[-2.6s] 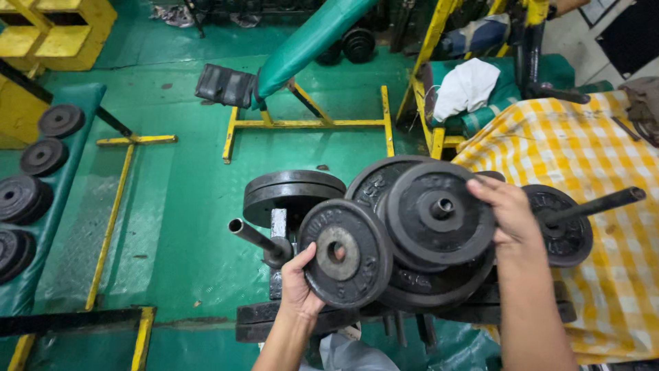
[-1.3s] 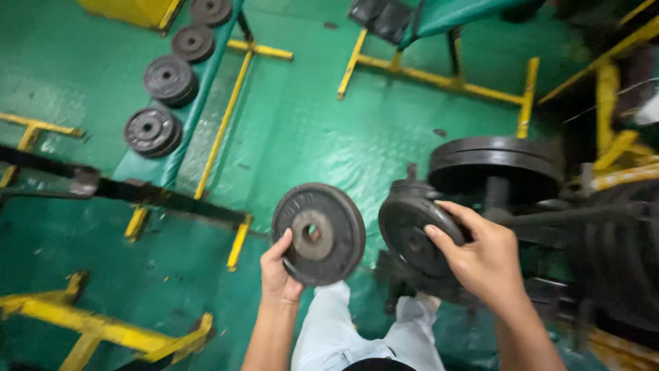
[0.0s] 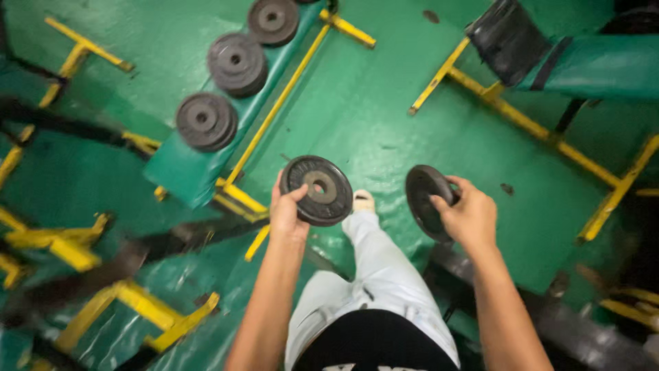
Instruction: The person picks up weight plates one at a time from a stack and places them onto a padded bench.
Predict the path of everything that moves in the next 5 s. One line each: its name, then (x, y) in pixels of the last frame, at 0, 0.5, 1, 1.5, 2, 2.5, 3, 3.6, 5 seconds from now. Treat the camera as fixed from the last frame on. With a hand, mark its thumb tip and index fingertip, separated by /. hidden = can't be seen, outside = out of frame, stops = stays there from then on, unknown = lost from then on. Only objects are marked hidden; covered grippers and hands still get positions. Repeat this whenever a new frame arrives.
small black weight plate with silver hub: (317, 190) (287, 111) (232, 68) (213, 70) (217, 62) (218, 56) (229, 51) (258, 54) (256, 44)
small black weight plate: (429, 203) (385, 80) (303, 37) (260, 26) (261, 34) (259, 33) (250, 23) hidden hidden
left hand: (304, 187)/(286, 167) (273, 95)/(255, 79) (214, 42)/(197, 42) (187, 34)/(174, 45) (190, 25)/(179, 35) (194, 18)/(183, 27) (204, 16)/(193, 23) (227, 23)/(225, 25) (218, 14)/(221, 16)
right hand: (432, 198)/(448, 177) (388, 72)/(398, 52) (308, 35)/(319, 26) (271, 23)/(280, 22) (273, 33)/(283, 32) (271, 33)/(284, 34) (261, 25)/(269, 34) (262, 34)/(271, 30) (261, 17)/(270, 18)

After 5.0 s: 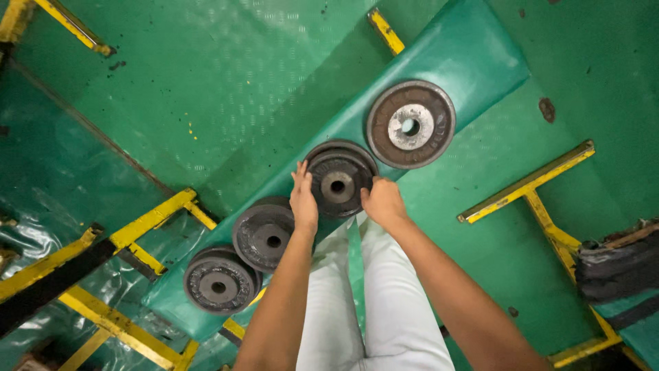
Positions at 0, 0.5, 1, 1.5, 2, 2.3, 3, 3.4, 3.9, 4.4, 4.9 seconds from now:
small black weight plate with silver hub: (338, 187) outside stops
left hand: (304, 175)/(305, 161) (317, 186)/(291, 169) (320, 260)/(326, 250) (439, 367)/(442, 357) outside outside outside outside outside outside outside
right hand: (363, 189)/(373, 187) (371, 200)/(377, 183) (429, 269)/(434, 251) outside outside outside outside outside outside outside outside

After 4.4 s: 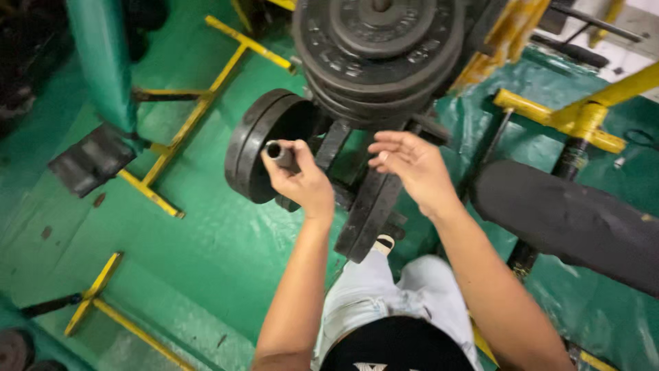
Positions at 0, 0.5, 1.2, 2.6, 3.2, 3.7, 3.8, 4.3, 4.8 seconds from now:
black Sports Authority weight plate: (381, 13) (381, 13) (367, 72) outside outside outside outside outside outside
left hand: (297, 144)/(283, 141) (383, 129)/(341, 75) (379, 144)/(292, 86) outside outside outside outside outside outside
right hand: (382, 159)/(378, 137) (380, 111)/(423, 14) (384, 136)/(374, 35) outside outside outside outside outside outside

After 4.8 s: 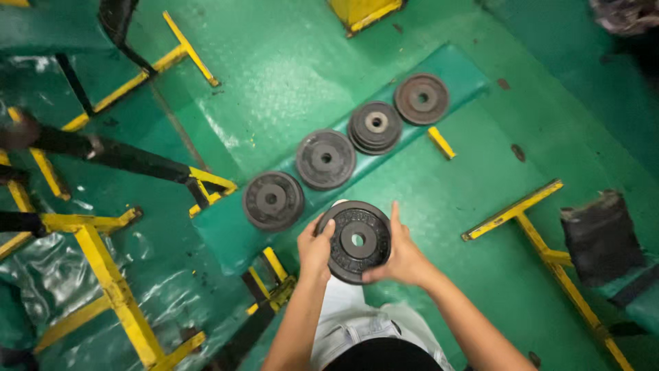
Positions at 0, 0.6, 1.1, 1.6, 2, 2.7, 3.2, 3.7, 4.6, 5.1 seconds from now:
black Sports Authority weight plate: (356, 241) (321, 134) (320, 127) (319, 125) (316, 135) (316, 135) (316, 135) hidden hidden hidden
left hand: (333, 221)/(329, 212) (304, 131)/(298, 126) (305, 126)/(301, 119) (305, 124)/(302, 118) (307, 132)/(302, 123) (337, 140)/(335, 126) (436, 251)/(448, 242) outside outside outside
right hand: (365, 278)/(399, 202) (335, 143)/(345, 130) (331, 138)/(348, 127) (322, 133)/(334, 129) (340, 138)/(342, 137) (398, 200)/(405, 192) (455, 336)/(468, 334) outside outside outside

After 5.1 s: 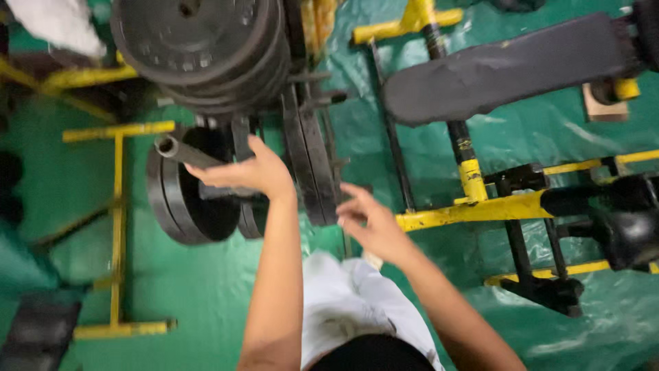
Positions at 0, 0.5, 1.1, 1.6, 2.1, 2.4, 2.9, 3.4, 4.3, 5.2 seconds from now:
black Weider weight plate: hidden hidden outside outside (329, 5) (324, 22) outside outside (286, 113) (288, 325)
left hand: (248, 137)/(186, 165) (295, 122)/(247, 162) (313, 114)/(251, 146) (373, 8)/outside outside (304, 2)/(294, 2) outside outside (324, 136)/(309, 131) outside
right hand: (341, 222)/(342, 187) (383, 188)/(373, 166) (369, 123)/(359, 107) (370, 6)/outside outside outside outside outside outside (288, 339)/(243, 327)

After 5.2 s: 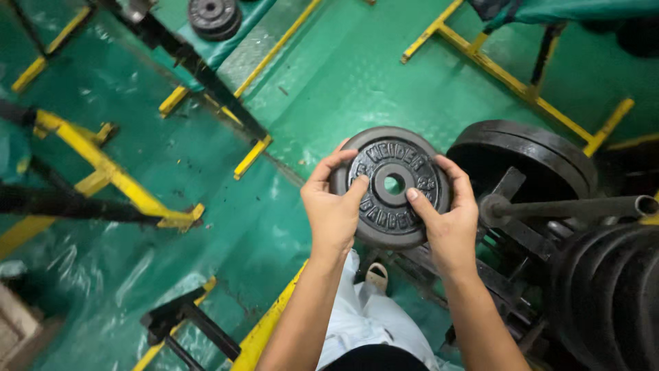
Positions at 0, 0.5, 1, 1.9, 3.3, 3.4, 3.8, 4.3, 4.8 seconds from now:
black Weider weight plate: (392, 187) (315, 154) (219, 145) (258, 27) outside outside outside outside outside
left hand: (365, 178)/(354, 152) (295, 149)/(283, 123) (206, 137)/(201, 120) (229, 7)/(222, 4) outside outside outside outside outside
right hand: (408, 193)/(432, 160) (343, 158)/(355, 136) (242, 150)/(271, 138) (293, 26)/(296, 30) outside outside outside outside outside

